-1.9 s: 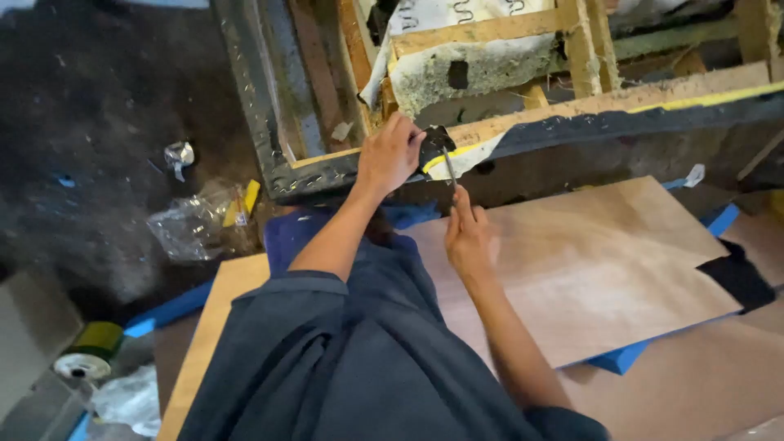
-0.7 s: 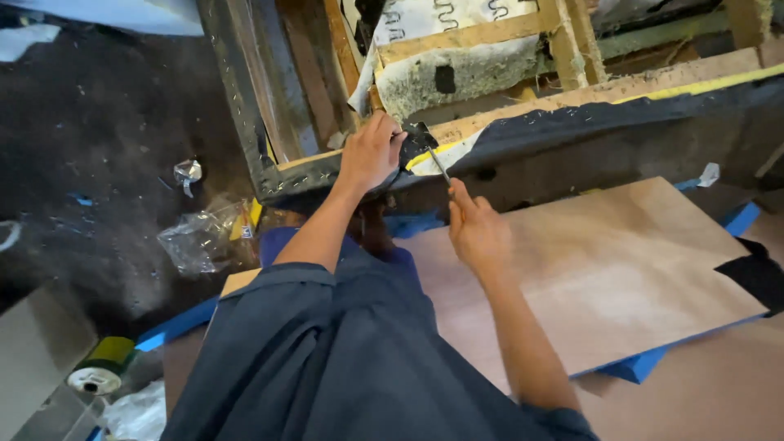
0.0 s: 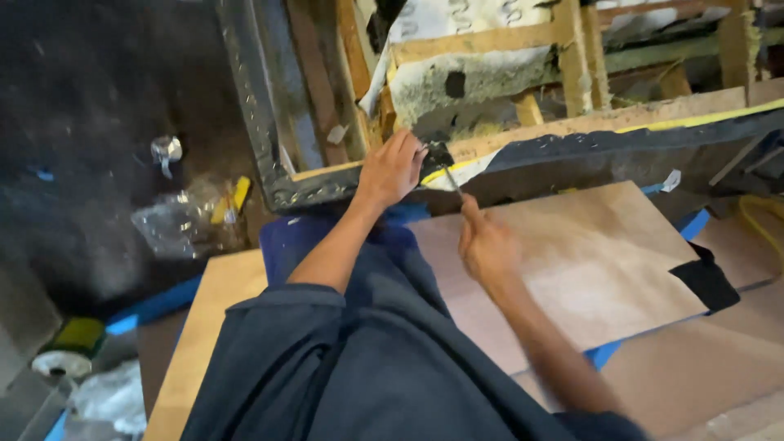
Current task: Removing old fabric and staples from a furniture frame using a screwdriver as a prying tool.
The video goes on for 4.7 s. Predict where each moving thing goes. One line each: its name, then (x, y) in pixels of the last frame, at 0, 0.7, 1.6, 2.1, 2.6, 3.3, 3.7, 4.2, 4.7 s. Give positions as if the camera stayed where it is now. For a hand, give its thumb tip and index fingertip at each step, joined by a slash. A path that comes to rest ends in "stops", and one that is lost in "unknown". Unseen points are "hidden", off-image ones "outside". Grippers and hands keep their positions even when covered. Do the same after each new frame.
orange-collared screwdriver: (462, 196) (430, 181) (464, 260) (439, 301) (316, 271) (297, 256) (285, 249) (296, 259) (292, 244)
old black upholstery fabric: (425, 159) (420, 169) (412, 178) (394, 177) stops
left hand: (423, 152)/(414, 154) (433, 177)/(427, 156) (419, 169)/(411, 171) (217, 196)/(201, 155) outside (127, 347)/(129, 353) (107, 324)/(110, 325) (121, 334)/(137, 338) (116, 358)/(132, 361)
right hand: (465, 222)/(463, 198) (424, 193)/(440, 174) (455, 264)/(455, 265) (452, 276)/(458, 272) (317, 291)/(322, 275) (299, 272)/(304, 255) (284, 268)/(294, 252) (299, 276)/(302, 252) (300, 250)/(292, 242)

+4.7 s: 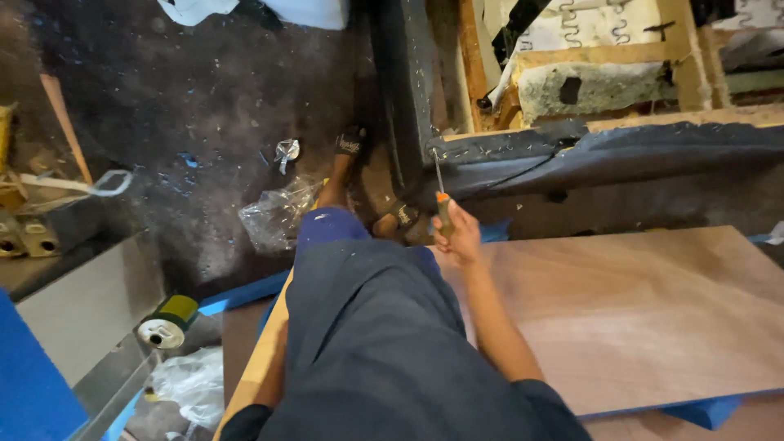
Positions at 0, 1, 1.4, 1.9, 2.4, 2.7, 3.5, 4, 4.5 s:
orange-collared screwdriver: (442, 197) (468, 176) (463, 168) (464, 176) (457, 187) (443, 187) (457, 168) (457, 191) (465, 185)
left hand: (271, 291)/(278, 300) (282, 283)/(285, 291) (285, 260)/(284, 267) (277, 280)/(277, 288) (283, 258)/(281, 264) (277, 273)/(275, 278) (262, 267)/(264, 272) (280, 250)/(278, 257) (278, 291)/(279, 299)
right hand: (451, 202)/(440, 198) (468, 189)/(474, 172) (463, 185)/(471, 170) (464, 190)/(468, 172) (457, 199)/(462, 186) (439, 196)/(444, 181) (462, 185)/(465, 181) (458, 198)/(463, 183) (465, 198)/(466, 183)

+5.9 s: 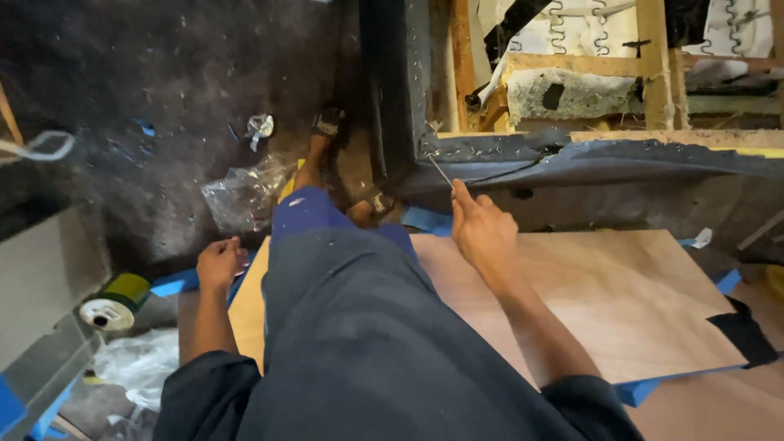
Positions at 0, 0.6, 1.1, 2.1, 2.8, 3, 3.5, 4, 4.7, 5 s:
orange-collared screwdriver: (453, 187) (440, 203) (482, 208) (452, 193) (455, 189) (461, 187) (441, 204) (487, 189) (477, 202) (480, 188)
left hand: (244, 237)/(241, 242) (268, 202)/(263, 204) (411, 150)/(408, 139) (420, 166)/(418, 144) (421, 151)/(419, 143) (423, 149)/(421, 143) (429, 165)/(420, 136) (437, 156)/(420, 142) (416, 119)/(403, 121) (438, 81)/(394, 83)
right hand: (455, 203)/(455, 182) (440, 212)/(444, 195) (473, 217)/(478, 199) (455, 209)/(456, 192) (456, 201)/(459, 184) (465, 202)/(465, 186) (451, 197)/(428, 227) (491, 203)/(491, 183) (479, 212)/(482, 195) (485, 199)/(482, 188)

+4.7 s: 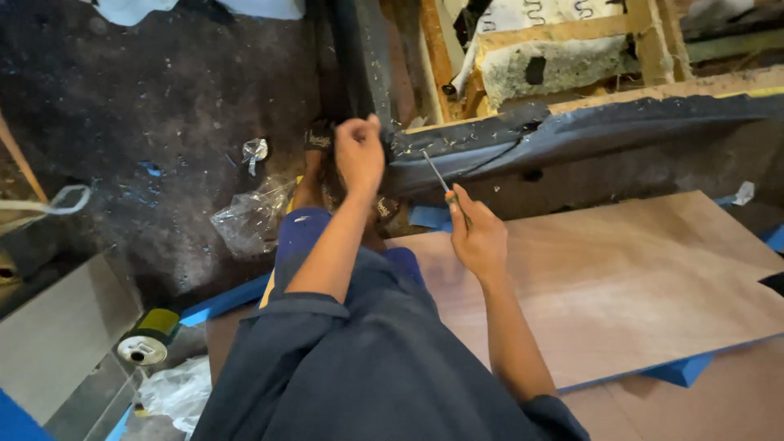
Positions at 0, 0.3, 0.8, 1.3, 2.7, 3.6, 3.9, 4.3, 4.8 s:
orange-collared screwdriver: (451, 196) (452, 181) (441, 190) (425, 191) (445, 183) (477, 178) (473, 171) (453, 188) (492, 179)
left hand: (375, 121)/(365, 125) (391, 79)/(353, 88) (369, 65)/(354, 75) stops
right hand: (454, 207)/(455, 188) (457, 192)/(455, 181) (445, 205)/(446, 185) (422, 196)/(424, 195) (448, 203)/(445, 180) (489, 194)/(483, 172) (473, 187)/(476, 182) (450, 199)/(457, 182) (499, 196)/(497, 174)

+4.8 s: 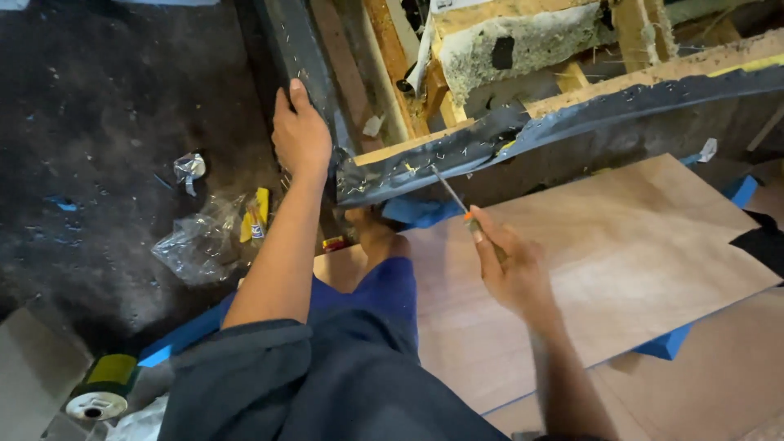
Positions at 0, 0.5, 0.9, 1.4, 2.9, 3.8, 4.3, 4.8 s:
orange-collared screwdriver: (469, 217) (471, 180) (459, 206) (453, 220) (466, 211) (508, 197) (481, 192) (503, 193)
left hand: (291, 82)/(281, 92) (287, 75)/(275, 77) (286, 77)/(270, 72) (287, 81)/(273, 76) (286, 80)/(271, 76) (298, 108)/(289, 106) (292, 128)/(290, 113) (291, 124)/(295, 113)
right hand: (480, 237)/(475, 211) (477, 195)/(480, 198) (462, 220)/(463, 212) (451, 235)/(452, 213) (468, 226)/(466, 203) (513, 214)/(509, 189) (478, 205)/(483, 184) (506, 206)/(507, 184)

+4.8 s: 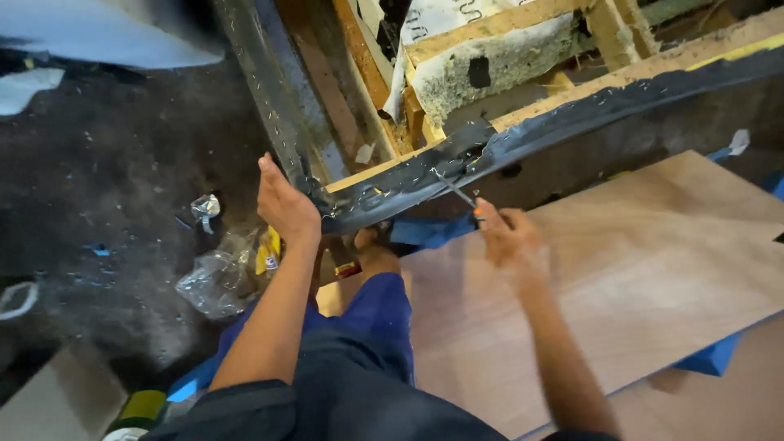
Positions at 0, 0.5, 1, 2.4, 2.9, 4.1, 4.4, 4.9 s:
orange-collared screwdriver: (479, 211) (496, 186) (454, 220) (461, 210) (460, 209) (469, 203) (496, 239) (436, 133)
left hand: (259, 165)/(270, 154) (255, 163)/(266, 155) (252, 162)/(262, 155) (252, 163)/(265, 156) (252, 164)/(268, 157) (251, 164)/(273, 158) (249, 165)/(272, 157) (344, 167)/(341, 145)
right hand: (484, 223)/(481, 201) (516, 201)/(496, 187) (464, 223)/(452, 224) (466, 230)/(459, 209) (466, 213)/(454, 202) (471, 207)/(472, 195) (497, 233)/(494, 226) (425, 151)/(435, 151)

